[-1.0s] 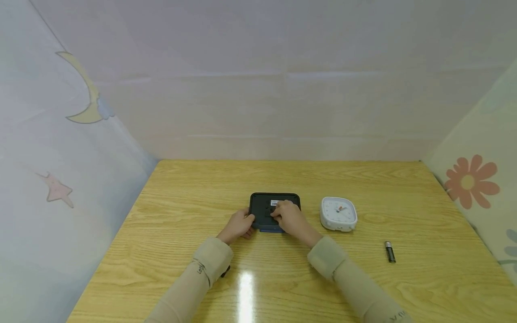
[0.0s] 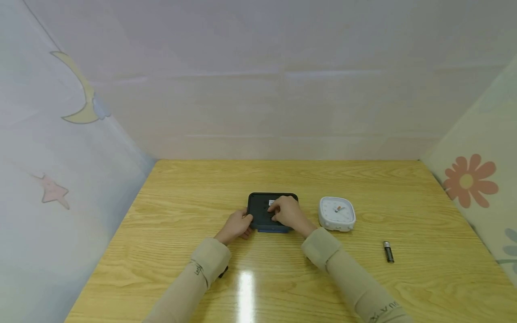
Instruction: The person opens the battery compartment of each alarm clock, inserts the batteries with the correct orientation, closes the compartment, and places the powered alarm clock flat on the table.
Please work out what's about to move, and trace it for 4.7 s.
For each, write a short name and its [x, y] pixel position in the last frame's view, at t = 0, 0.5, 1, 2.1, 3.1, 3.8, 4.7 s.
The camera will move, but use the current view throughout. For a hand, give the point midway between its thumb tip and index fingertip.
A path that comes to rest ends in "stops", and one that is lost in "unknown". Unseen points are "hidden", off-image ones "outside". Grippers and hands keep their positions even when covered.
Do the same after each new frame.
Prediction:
blue rectangular alarm clock: [271, 212] [272, 212] [273, 212] [273, 212] [273, 210] [274, 206] [277, 203]
right hand: [275, 216] [280, 212] [288, 208] [302, 206] [302, 201] [301, 196] [298, 190]

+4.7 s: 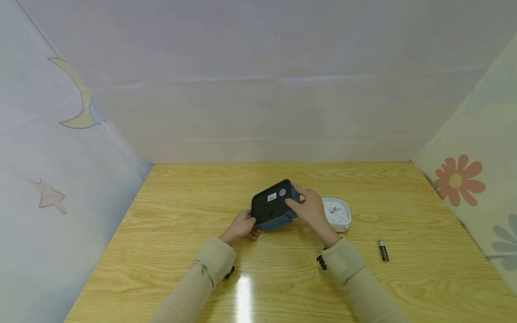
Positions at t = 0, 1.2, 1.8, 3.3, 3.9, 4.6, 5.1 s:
left hand: [262, 218] [269, 206] [267, 206] [264, 211] [269, 205] stops
right hand: [295, 191] [284, 187] [282, 184] [278, 186] [277, 185] [278, 184] [280, 190]

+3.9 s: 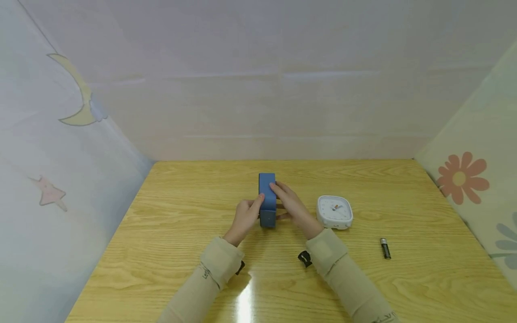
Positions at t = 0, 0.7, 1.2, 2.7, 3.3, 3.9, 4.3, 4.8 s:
left hand: [271, 203] [270, 202] [268, 202] [261, 202] [250, 198] [254, 200] [254, 204] [255, 209]
right hand: [279, 183] [280, 181] [282, 187] [286, 194] [294, 203] [297, 206] stops

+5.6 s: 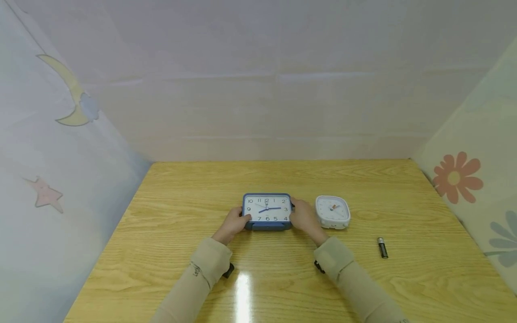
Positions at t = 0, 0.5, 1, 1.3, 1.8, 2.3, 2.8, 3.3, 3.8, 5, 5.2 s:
left hand: [255, 214] [254, 214] [253, 211] [250, 209] [258, 215] [274, 219] [301, 222] [315, 215] [314, 206] [322, 207] [322, 210]
right hand: [299, 206] [298, 206] [298, 206] [294, 208] [298, 216] [313, 219] [332, 219] [346, 216] [356, 207] [354, 203] [353, 204]

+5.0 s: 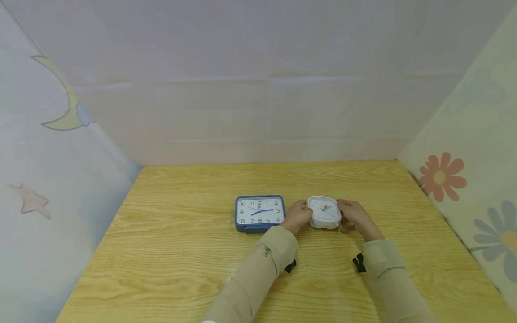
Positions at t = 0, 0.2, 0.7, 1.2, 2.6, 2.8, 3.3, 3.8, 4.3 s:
left hand: [314, 207] [315, 210] [317, 209] [321, 212] [329, 207] stops

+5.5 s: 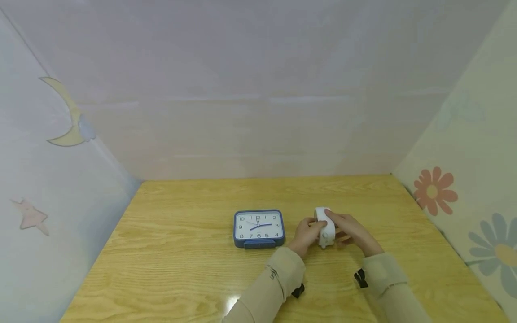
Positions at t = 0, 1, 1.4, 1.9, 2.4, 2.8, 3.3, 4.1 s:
left hand: [328, 221] [325, 220] [324, 221] [320, 220] [316, 223] [314, 227] stops
right hand: [332, 217] [336, 212] [337, 216] [338, 217] [340, 220] [339, 220] [339, 220] [337, 235]

